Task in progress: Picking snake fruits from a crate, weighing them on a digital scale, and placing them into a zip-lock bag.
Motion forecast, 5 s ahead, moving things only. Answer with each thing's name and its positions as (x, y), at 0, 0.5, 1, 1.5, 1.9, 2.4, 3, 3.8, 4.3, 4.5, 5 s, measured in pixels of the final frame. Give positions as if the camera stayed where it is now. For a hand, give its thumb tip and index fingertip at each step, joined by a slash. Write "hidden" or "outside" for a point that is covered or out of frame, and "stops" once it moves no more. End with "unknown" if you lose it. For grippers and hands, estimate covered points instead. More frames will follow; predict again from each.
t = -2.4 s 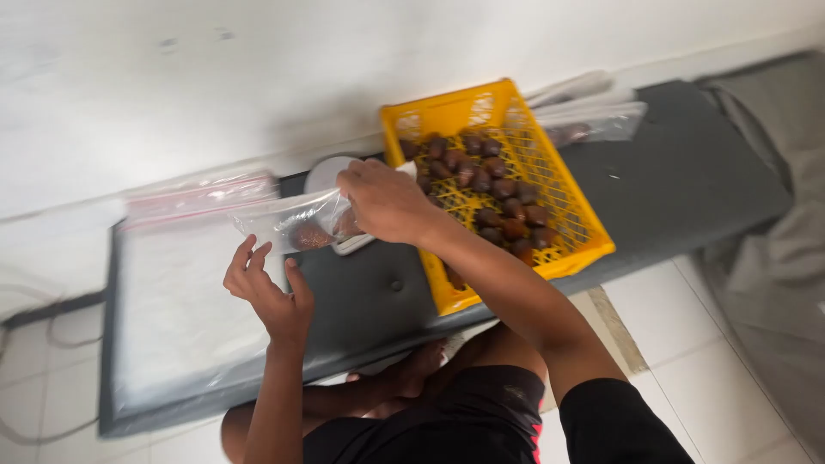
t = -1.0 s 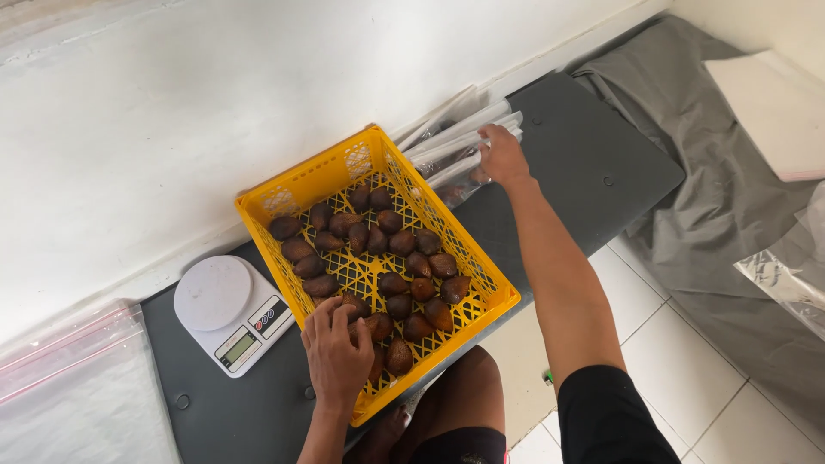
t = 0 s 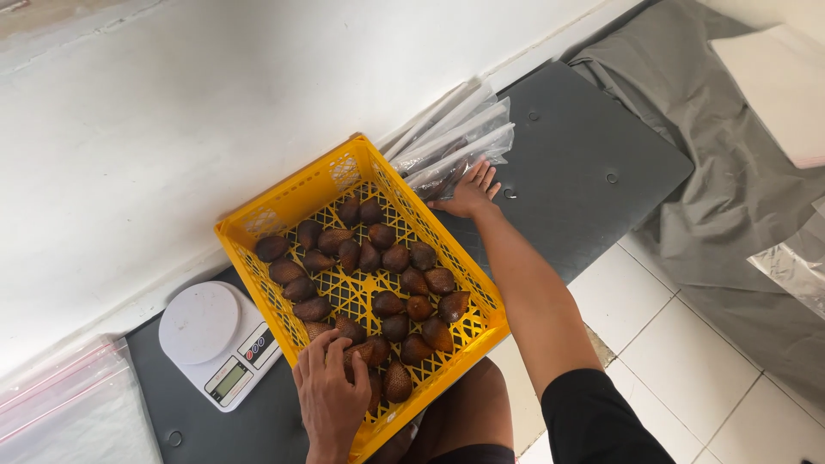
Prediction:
filled zip-lock bag of snake fruit: (454, 168) (461, 162) (471, 175) (466, 168) stops
dark round snake fruit: (388, 304) (388, 304) (388, 304) (383, 298) (380, 301) (379, 301) (289, 332) (147, 350) (172, 328) (164, 333) (153, 342)
left hand: (356, 358)/(348, 344) (349, 356)/(342, 344) (351, 357)/(344, 351) (328, 361)/(325, 328) (328, 362)/(326, 333) (326, 363)/(327, 337) (245, 349)/(258, 326) (161, 344)/(133, 342) (191, 336)/(160, 315) (197, 338)/(143, 318) (294, 337)/(276, 307)
right hand: (430, 206)/(479, 164) (439, 202)/(486, 160) (447, 183)/(462, 168) (378, 318)/(376, 288) (374, 319)/(379, 293) (374, 323)/(378, 295) (295, 354)/(288, 305) (224, 344)/(216, 322) (232, 341)/(222, 320) (229, 343)/(220, 323) (323, 259)/(321, 253)

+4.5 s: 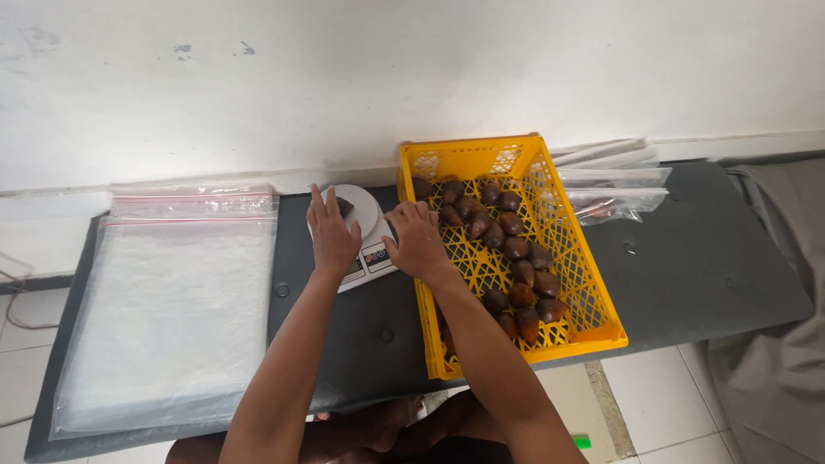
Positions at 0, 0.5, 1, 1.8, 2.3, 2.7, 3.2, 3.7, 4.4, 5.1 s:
brown pointed snake fruit: (480, 226) (475, 229) (470, 232) (421, 226) (357, 227) (365, 223) (361, 213) (360, 203) stops
left hand: (353, 224)/(331, 188) (442, 258)/(444, 228) (437, 267)/(446, 239) (445, 246)/(407, 223) (369, 240)/(347, 216) (368, 230)/(352, 226) (360, 216)/(347, 222) (359, 207)/(354, 216) (365, 265)/(372, 292) (324, 328)/(329, 299)
right hand: (385, 238)/(386, 220) (475, 216)/(477, 210) (480, 244)/(481, 223) (426, 227)/(423, 216) (396, 240)/(397, 229) (403, 237)/(396, 234) stops

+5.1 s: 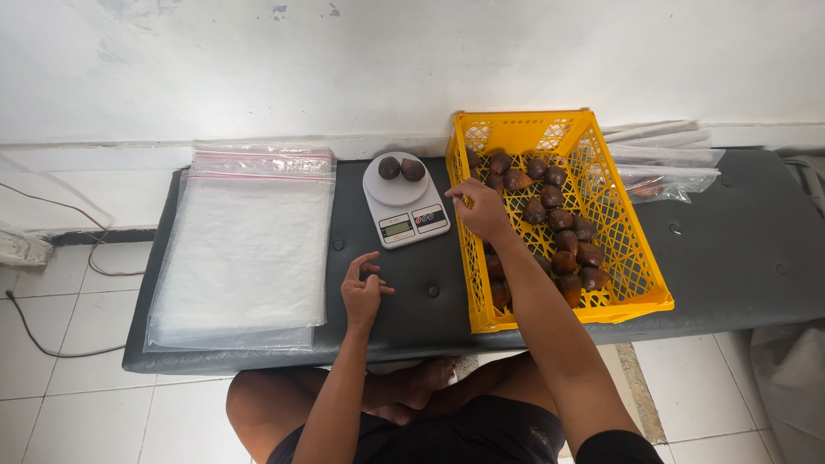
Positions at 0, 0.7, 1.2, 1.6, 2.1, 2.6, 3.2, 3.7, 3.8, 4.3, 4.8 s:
empty clear zip-lock bag: (246, 246) (246, 246) (246, 246) (246, 246) (246, 246) (243, 248) (244, 247) (246, 241) (247, 243) (119, 255) (260, 223)
left hand: (373, 282)/(378, 255) (365, 266)/(366, 267) (369, 267)/(364, 267) (370, 269)/(363, 271) (367, 270)/(363, 278) (317, 297)/(308, 291) (304, 301)/(303, 299) (257, 274)/(258, 270) (236, 274)/(240, 269) (180, 203)/(210, 193) (342, 233)/(333, 182)
right hand: (458, 199)/(447, 195) (457, 199)/(447, 194) (458, 201)/(449, 196) (458, 201)/(449, 196) (457, 200)/(448, 195) (454, 202)/(445, 195) (454, 201)/(445, 195) (457, 198)/(446, 189) (449, 194)/(449, 176) (337, 269)/(340, 269) (359, 280)/(360, 289)

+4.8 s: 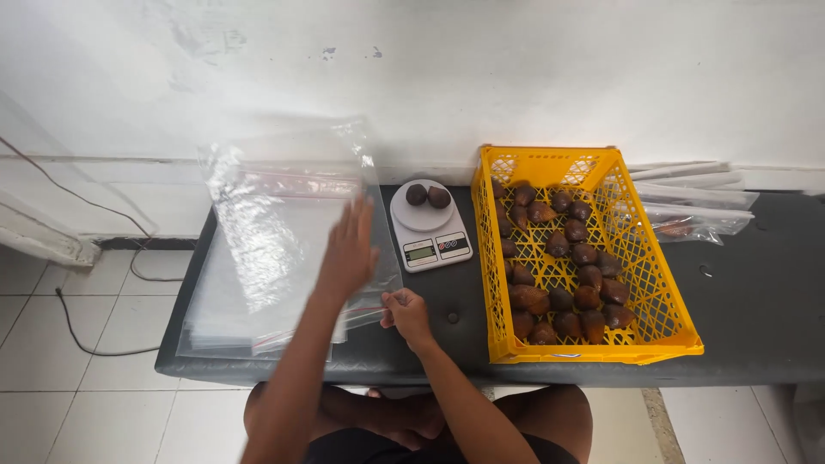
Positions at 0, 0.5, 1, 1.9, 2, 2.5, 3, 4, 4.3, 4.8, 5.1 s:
empty clear zip-lock bag: (299, 235) (319, 264) (324, 264) (338, 259) (338, 257) (339, 254) (341, 253) (344, 254) (344, 244) stops
left hand: (374, 249)/(370, 200) (352, 341)/(348, 324) (331, 338)/(335, 325) (289, 337)/(282, 346) (293, 339)/(287, 341) (287, 341)/(279, 339) (286, 338)/(279, 337) (285, 336)/(276, 334) (289, 331)/(286, 327) (288, 329)/(284, 320) (289, 328)/(281, 322)
right hand: (385, 296)/(386, 305) (381, 298)/(387, 311) (373, 310)/(403, 270) (423, 309)/(425, 307) (419, 309)/(421, 305) (424, 303)/(423, 295) (427, 304)/(425, 295) (423, 303)/(422, 297) (422, 298)/(422, 290) (427, 295)/(427, 286) (429, 294)/(430, 286)

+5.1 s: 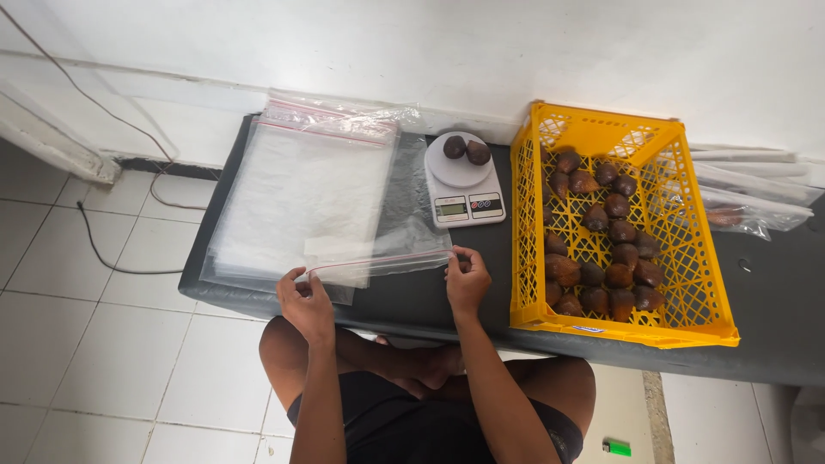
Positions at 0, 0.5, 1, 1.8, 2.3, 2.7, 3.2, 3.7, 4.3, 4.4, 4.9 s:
empty clear zip-lock bag: (371, 196) (372, 199) (376, 219) (398, 229) (401, 233) (411, 236) (396, 239) (390, 222) (377, 217) stops
left hand: (310, 277)/(302, 270) (321, 274)/(313, 267) (312, 288)/(313, 282) (301, 261)/(312, 256) (310, 257)/(321, 260) (327, 261)/(336, 267) (295, 253)/(306, 263) (304, 250)/(293, 243) (292, 247)/(285, 251) (293, 247)/(289, 249) (297, 252)/(292, 256)
right hand: (453, 258)/(454, 250) (443, 251)/(450, 240) (462, 253)/(463, 236) (500, 217)/(499, 198) (502, 223)/(500, 206) (502, 223)/(500, 206) (496, 223)/(493, 215) (484, 233)/(485, 212) (476, 227)/(477, 229) (477, 226)/(479, 227) (484, 226)/(481, 220)

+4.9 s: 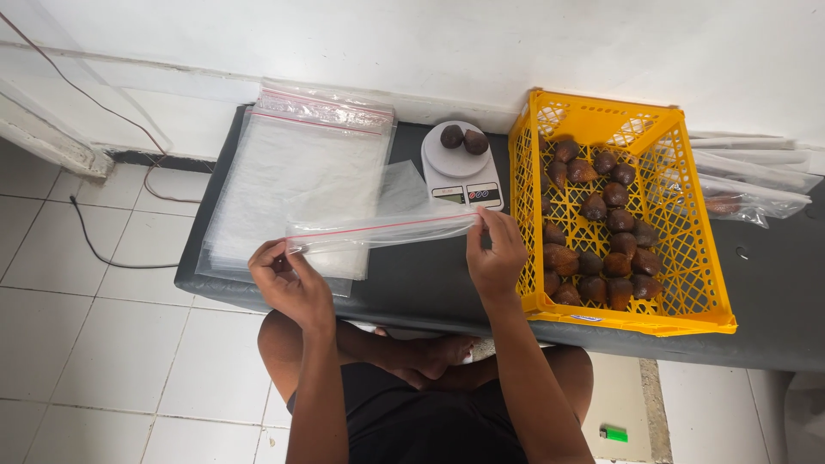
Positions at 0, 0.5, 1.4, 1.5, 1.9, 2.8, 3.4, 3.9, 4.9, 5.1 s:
empty clear zip-lock bag: (374, 210) (372, 204) (349, 188) (350, 197) (356, 199) (360, 201) (366, 202) (357, 196) (370, 216) (372, 216)
left hand: (290, 246)/(285, 250) (294, 233)/(285, 228) (286, 250)/(283, 247) (289, 259)/(286, 254) (303, 254)/(302, 252) (291, 250)/(289, 233) (298, 252)/(298, 244) (292, 255)/(285, 248) (313, 255)/(305, 251) (310, 256)/(303, 255)
right hand: (481, 216)/(478, 210) (473, 206)/(469, 201) (428, 225)/(431, 219) (427, 235)/(425, 227) (429, 230)/(439, 214) (450, 218)/(448, 206) (453, 213)/(454, 203) (444, 219)/(444, 210) (439, 228)/(440, 212) (446, 222)/(449, 212)

